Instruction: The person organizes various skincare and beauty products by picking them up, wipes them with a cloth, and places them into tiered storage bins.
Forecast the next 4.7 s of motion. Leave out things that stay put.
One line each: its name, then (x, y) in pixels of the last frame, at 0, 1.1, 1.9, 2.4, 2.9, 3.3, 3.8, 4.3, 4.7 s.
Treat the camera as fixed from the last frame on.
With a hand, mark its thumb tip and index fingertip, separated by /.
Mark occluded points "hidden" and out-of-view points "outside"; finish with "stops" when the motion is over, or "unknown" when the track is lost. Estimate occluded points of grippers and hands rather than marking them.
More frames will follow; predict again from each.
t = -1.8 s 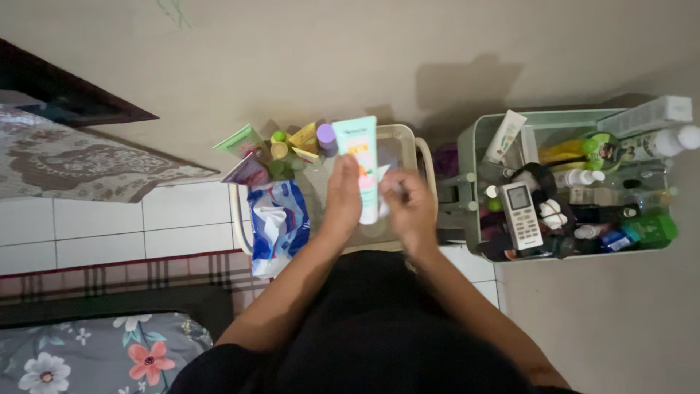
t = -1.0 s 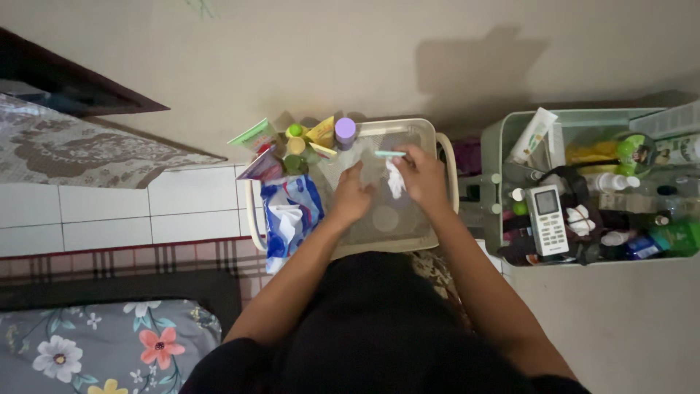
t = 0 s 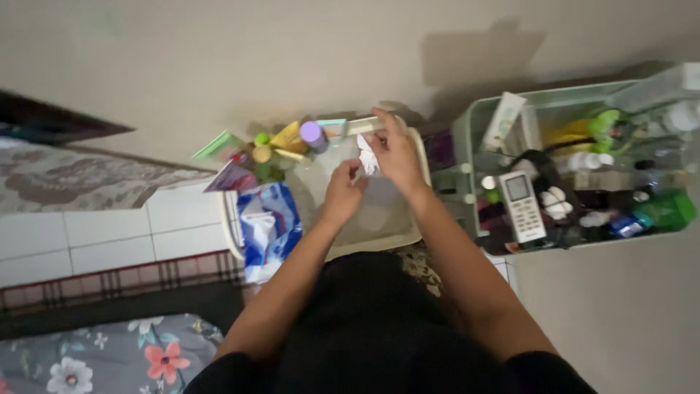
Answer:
white wet wipe: (367, 156) (672, 160) (492, 127) (367, 198) (319, 176) (317, 173) (320, 170) (490, 161) outside
white tube: (503, 121) (579, 87) (461, 160) (341, 169) (323, 164) (320, 163) (321, 157) stops
left hand: (365, 179)/(359, 163) (579, 100)/(565, 76) (469, 161)/(461, 135) (334, 174)/(329, 157) (321, 188)/(308, 166) (323, 189)/(314, 170) (326, 188)/(315, 172) (475, 170)/(476, 157) (594, 175)/(601, 164)
right hand: (366, 137)/(374, 109) (692, 161)/(689, 142) (498, 142)/(497, 123) (372, 186)/(368, 184) (322, 168)/(322, 158) (319, 163)/(318, 154) (320, 163)/(325, 139) (491, 165)/(497, 151) outside

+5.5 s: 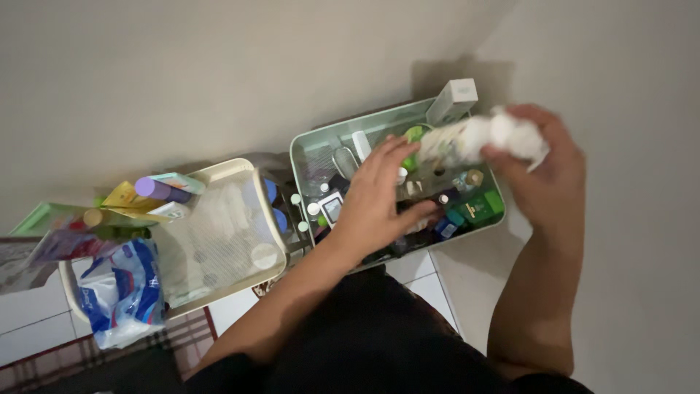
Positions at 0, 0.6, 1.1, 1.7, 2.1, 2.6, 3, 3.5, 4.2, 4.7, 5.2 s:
white wet wipe: (523, 140) (329, 196) (223, 204) (214, 246) (195, 243) (177, 198) (189, 196) (252, 198) (387, 154) (320, 183) (220, 205)
white powder bottle: (470, 139) (361, 216) (244, 213) (205, 237) (212, 229) (192, 188) (199, 185) (193, 189) stops
yellow bottle with green cap: (393, 153) (393, 153) (393, 153) (393, 153) (393, 153) (393, 153) (393, 153) (393, 153) (384, 156) (339, 212) (259, 223)
left hand: (433, 203)/(413, 144) (344, 263)/(336, 212) (199, 235)/(188, 203) (174, 267)/(146, 234) (187, 259)/(163, 229) (204, 266)/(203, 250) (203, 262)/(205, 249) (230, 205)/(233, 193) (327, 192)/(329, 179) (315, 222)/(335, 215) (202, 235)/(223, 218)
right hand: (489, 150)/(509, 116) (360, 162)/(325, 186) (209, 208)/(213, 182) (196, 248)/(202, 236) (170, 250)/(188, 224) (164, 205)/(170, 177) (174, 199)/(182, 173) (248, 204)/(251, 199) (384, 159)/(381, 144) (309, 205)/(303, 190) (195, 198)/(214, 209)

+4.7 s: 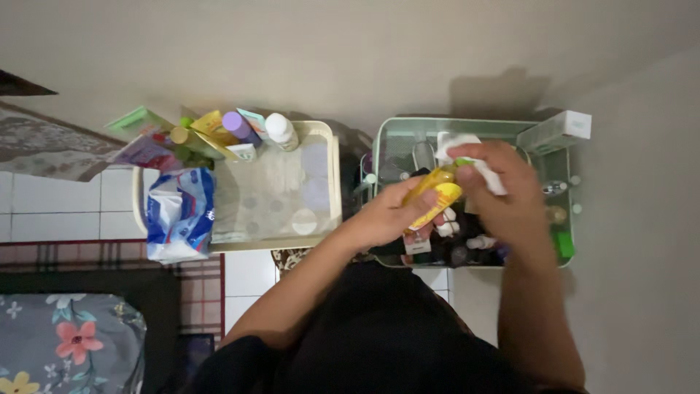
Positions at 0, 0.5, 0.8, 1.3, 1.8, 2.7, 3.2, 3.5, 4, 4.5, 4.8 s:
white wet wipe: (470, 158) (350, 150) (310, 162) (271, 218) (295, 195) (295, 139) (303, 133) (402, 151) (620, 150) (648, 138) (518, 205)
yellow bottle with green cap: (434, 195) (344, 181) (304, 163) (278, 180) (289, 189) (302, 134) (312, 130) stops
tall white box: (556, 131) (556, 131) (556, 131) (556, 131) (556, 131) (556, 131) (556, 131) (556, 131) (567, 140) (594, 136) (480, 208)
left hand: (435, 195)/(447, 195) (328, 172)/(341, 164) (263, 161)/(281, 145) (257, 196)/(249, 159) (268, 198)/(274, 180) (271, 193)/(277, 186) (280, 182)/(281, 174) (354, 302)/(371, 283) (525, 374)/(545, 355) (487, 289)/(498, 269) (476, 240)/(486, 168)
right hand: (451, 176)/(447, 159) (332, 135)/(339, 152) (312, 129)/(282, 143) (276, 178)/(267, 171) (283, 196)/(290, 174) (290, 137)/(291, 122) (295, 131)/(299, 110) (391, 133)/(395, 118) (599, 139)/(638, 136) (608, 150)/(650, 129) (486, 209)/(517, 178)

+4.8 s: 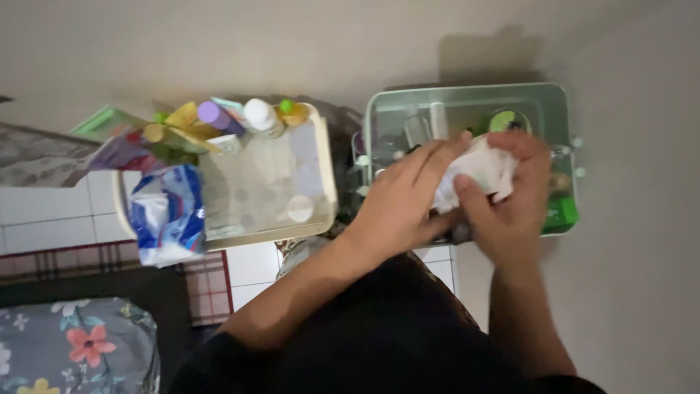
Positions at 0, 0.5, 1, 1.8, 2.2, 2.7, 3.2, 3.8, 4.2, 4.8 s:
white wet wipe: (498, 171) (366, 156) (290, 148) (296, 138) (524, 102) (529, 90) (380, 201) hidden hidden hidden
tall white box: (465, 177) (338, 176) (312, 143) (298, 121) stops
small dark jar with green label: (509, 125) (509, 125) (509, 125) (509, 125) (503, 129) (512, 111) (409, 145) (279, 187) (261, 196) (291, 173)
left hand: (456, 212)/(459, 135) (304, 204)/(293, 156) (281, 192)/(276, 166) (293, 176)/(296, 162) (362, 155)/(366, 141) (414, 149)/(419, 137) (368, 153)/(396, 156) (236, 173)/(280, 172) (224, 179)/(253, 184) (271, 184)/(278, 169)
right hand: (465, 179)/(495, 142) (300, 175)/(315, 144) (273, 155)/(295, 128) (277, 130)/(295, 115) (506, 100)/(533, 92) (495, 108)/(540, 78) (369, 198)/(371, 146) (243, 245)/(240, 188) (261, 194)/(270, 183) (286, 179)/(285, 176)

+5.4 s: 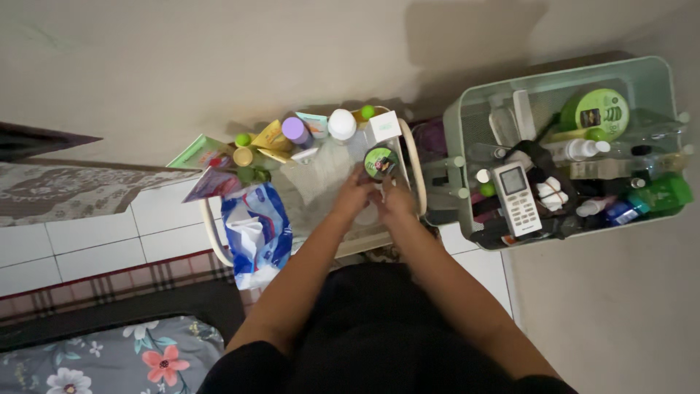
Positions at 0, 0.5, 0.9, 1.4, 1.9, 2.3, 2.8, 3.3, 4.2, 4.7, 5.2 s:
white wet wipe: hidden (421, 191) (619, 85) (618, 102) (617, 127) (490, 168) (371, 186) (330, 210) (366, 203) (369, 202) (372, 201)
small dark jar with green label: (380, 163) (375, 158) (375, 158) (375, 158) (375, 158) (375, 158) (375, 158) (375, 158) (375, 158) (370, 165) (379, 184)
large lime green jar: (598, 114) (598, 114) (595, 110) (576, 104) (570, 134) (491, 154) (392, 182) (352, 179) (333, 202) (328, 199) (353, 187)
left hand: (374, 187)/(368, 165) (373, 167)/(360, 157) (484, 127)/(484, 110) (566, 131)/(568, 120) (581, 105)/(594, 88) (475, 131)/(507, 117) (355, 164)/(389, 149) (297, 181)/(343, 157) (323, 198)/(314, 193) (322, 195)/(306, 189) (347, 184)/(330, 176)
right hand: (387, 177)/(388, 170) (419, 182)/(408, 177) (604, 83)/(632, 75) (564, 110)/(608, 77) (575, 184)/(607, 125) (487, 191)/(486, 132) (370, 214)/(364, 158) (314, 243)/(307, 199) (360, 204)/(351, 208) (360, 189)/(366, 162) (366, 206)/(372, 184)

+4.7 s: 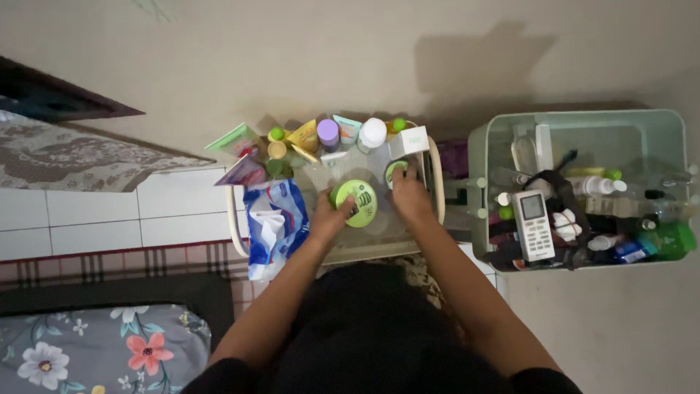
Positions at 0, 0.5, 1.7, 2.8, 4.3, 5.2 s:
white wet wipe: (401, 210) (406, 209) hidden outside outside (616, 214)
small dark jar with green label: (398, 175) (411, 195) (400, 177) hidden (402, 172) (402, 172)
large lime green jar: (354, 202) (380, 194) (393, 172) hidden (399, 175) (399, 175)
clear oval perfume bottle: (669, 178) (669, 178) (669, 178) (662, 188) (583, 220) (486, 203)
left hand: (353, 197)/(335, 188) (377, 190)/(359, 179) (382, 172)/(372, 168) (467, 143)/(457, 132) outside (583, 236)/(595, 176)
right hand: (389, 197)/(399, 171) (399, 213)/(409, 192) (401, 196)/(402, 179) outside outside (618, 213)/(621, 216)

